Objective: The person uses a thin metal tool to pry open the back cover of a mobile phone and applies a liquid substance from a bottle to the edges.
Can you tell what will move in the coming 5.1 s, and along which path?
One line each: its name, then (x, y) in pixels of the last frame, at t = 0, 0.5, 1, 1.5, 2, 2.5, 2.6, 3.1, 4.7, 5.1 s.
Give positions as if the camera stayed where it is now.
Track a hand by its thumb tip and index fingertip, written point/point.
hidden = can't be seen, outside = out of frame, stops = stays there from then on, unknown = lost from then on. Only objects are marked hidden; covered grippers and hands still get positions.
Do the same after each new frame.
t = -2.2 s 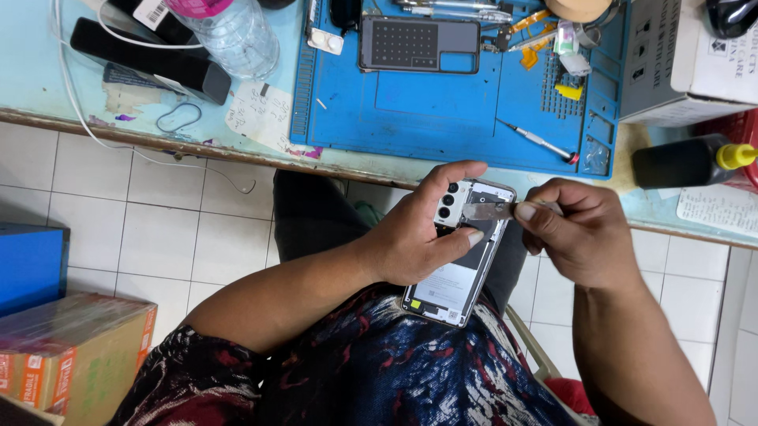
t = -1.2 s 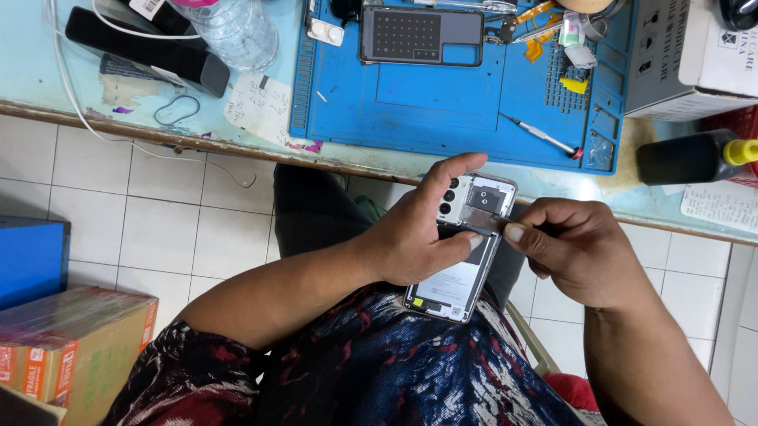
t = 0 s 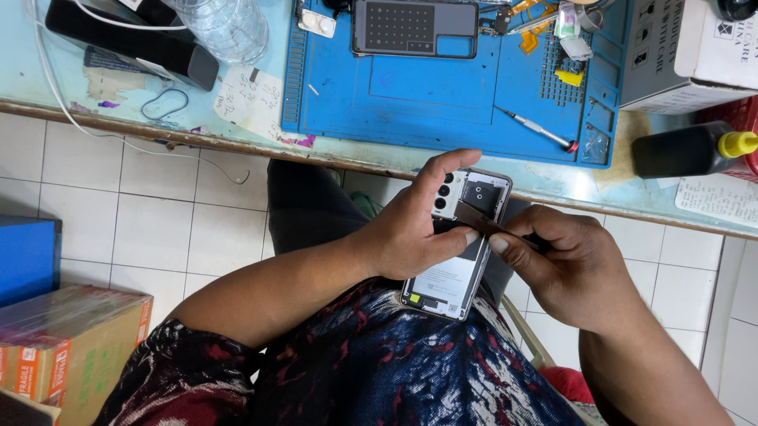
opened smartphone: (457, 244) (457, 243) (455, 243) (453, 240) (454, 240) (455, 238) (455, 239) (453, 239) (405, 186) (501, 225)
flat metal pry blade: (493, 228) (496, 225) (499, 223) (494, 216) (486, 236) (487, 236) (487, 236) (486, 237) hidden (519, 229)
silver camera lens cover: (448, 193) (448, 194) (451, 193) (449, 192) (450, 191) (451, 188) (451, 189) (450, 190) hidden (508, 172)
left hand: (466, 238)/(477, 154) (466, 238)/(477, 154) (466, 237)/(477, 155) (462, 235)/(475, 153) (458, 241)/(468, 146) (459, 240)/(468, 139) (460, 240)/(469, 139) (459, 240)/(469, 143) (453, 185)/(451, 113) (502, 223)/(536, 132)
right hand: (500, 245)/(501, 247) (507, 236)/(508, 246) (515, 227)/(517, 235) (505, 219)/(510, 231) (500, 239)/(500, 255) (508, 237)/(504, 249) (509, 237)/(505, 248) (511, 238)/(506, 245) (421, 236)/(413, 240) (533, 234)/(531, 244)

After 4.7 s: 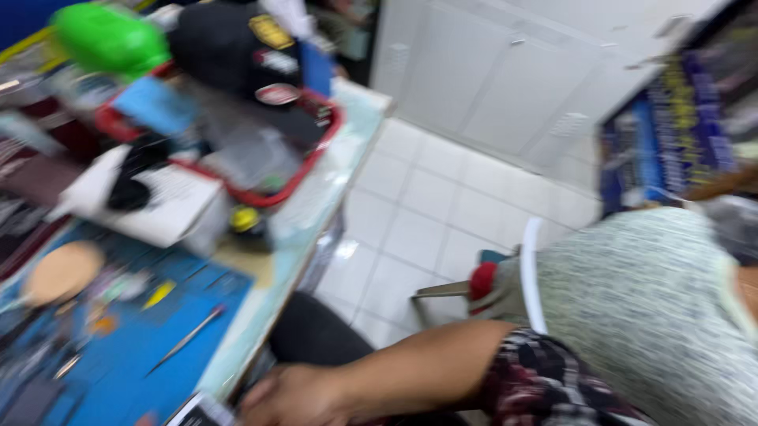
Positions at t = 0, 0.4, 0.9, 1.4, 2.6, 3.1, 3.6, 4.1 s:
opened smartphone: (201, 415) (257, 385) (243, 422) (235, 425) (236, 411) (240, 408) stops
flat metal pry blade: hidden (289, 349) (276, 372) (275, 369) (270, 360) (273, 361) (265, 357) (260, 361)
silver camera lens cover: hidden (220, 353) (197, 401) (188, 405) (192, 390) (197, 388) (201, 386) (203, 385)
left hand: (236, 362)/(175, 329) (262, 377)/(200, 317) (248, 410)/(165, 368) outside/(141, 377) (208, 416)/(155, 371) (214, 413)/(158, 373) (220, 411)/(168, 367) (219, 410)/(170, 363)
right hand: outside (299, 341)/(305, 348) (286, 356)/(290, 364) (284, 354)/(290, 364) (285, 354)/(297, 364) (284, 361)/(297, 368) (270, 360)/(281, 355) (265, 368)/(277, 359)

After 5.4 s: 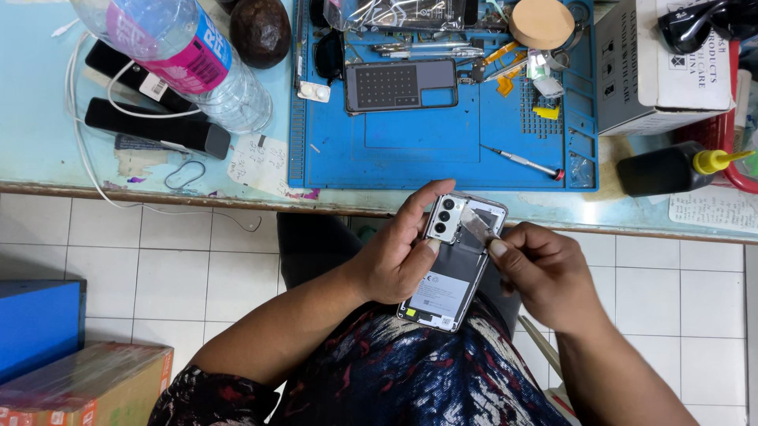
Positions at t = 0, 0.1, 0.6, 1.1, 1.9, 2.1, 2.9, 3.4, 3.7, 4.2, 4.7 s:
opened smartphone: (452, 260) (452, 260) (453, 260) (452, 261) (448, 255) (453, 254) (432, 263) (434, 266) (438, 266) (443, 263) (428, 257)
flat metal pry blade: (488, 238) (489, 237) (489, 240) (494, 236) (526, 208) (537, 157) stops
silver camera lens cover: (447, 218) (446, 217) (448, 216) (447, 218) (442, 209) (444, 206) (443, 218) (446, 208) (448, 202) (472, 174) (520, 110)
left hand: (431, 244)/(449, 181) (432, 243)/(449, 182) (434, 241)/(452, 179) (431, 244)/(454, 183) (430, 234)/(442, 173) (434, 232)/(444, 171) (430, 228)/(451, 175) (433, 231)/(454, 183) (438, 237)/(460, 186) (437, 244)/(463, 184) (422, 244)/(444, 194)
right hand: (498, 248)/(496, 259) (502, 247)/(500, 261) (502, 247)/(504, 262) (499, 249)/(507, 252) (546, 216)/(541, 230) (543, 168)/(551, 179) (472, 240)/(443, 210) (457, 205)/(445, 191) (461, 191)/(460, 190) (479, 168)/(473, 168) (522, 106)/(518, 111)

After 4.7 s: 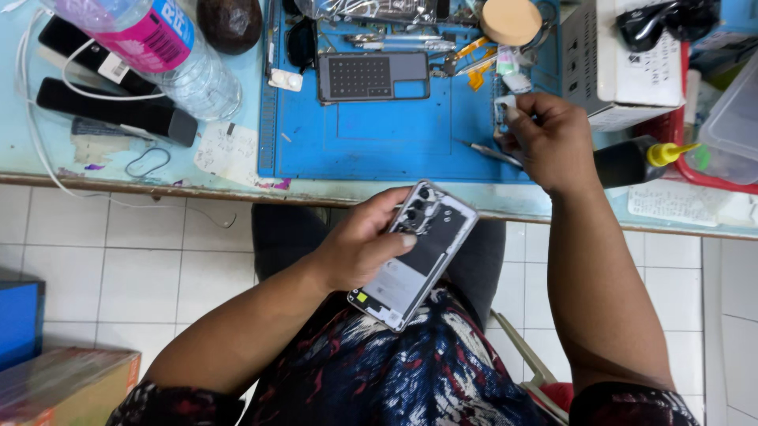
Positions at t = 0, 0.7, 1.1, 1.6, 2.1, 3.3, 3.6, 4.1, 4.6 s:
opened smartphone: (413, 254) (403, 244) (399, 245) (401, 243) (394, 240) (386, 236) (383, 237) (386, 237) (393, 208)
silver camera lens cover: (506, 114) (494, 139) stops
small red-capped screwdriver: (495, 154) (495, 154) (495, 154) (495, 154) (495, 154) (495, 154) (495, 163) (491, 172) (491, 181)
left hand: (408, 242)/(431, 193) (391, 266)/(412, 182) (390, 261)/(409, 178) (389, 261)/(408, 179) (383, 241)/(403, 182) (378, 232)/(399, 197) (377, 219)/(393, 205) (383, 224)/(398, 209) (397, 202)/(396, 152)
right hand: (509, 111)/(505, 115) (421, 227)/(426, 198) (411, 220)/(416, 213) (424, 234)/(429, 231) (431, 232)/(444, 233) (550, 165)/(558, 154) (535, 174)/(539, 156) (523, 178)/(530, 180) (525, 169)/(524, 168)

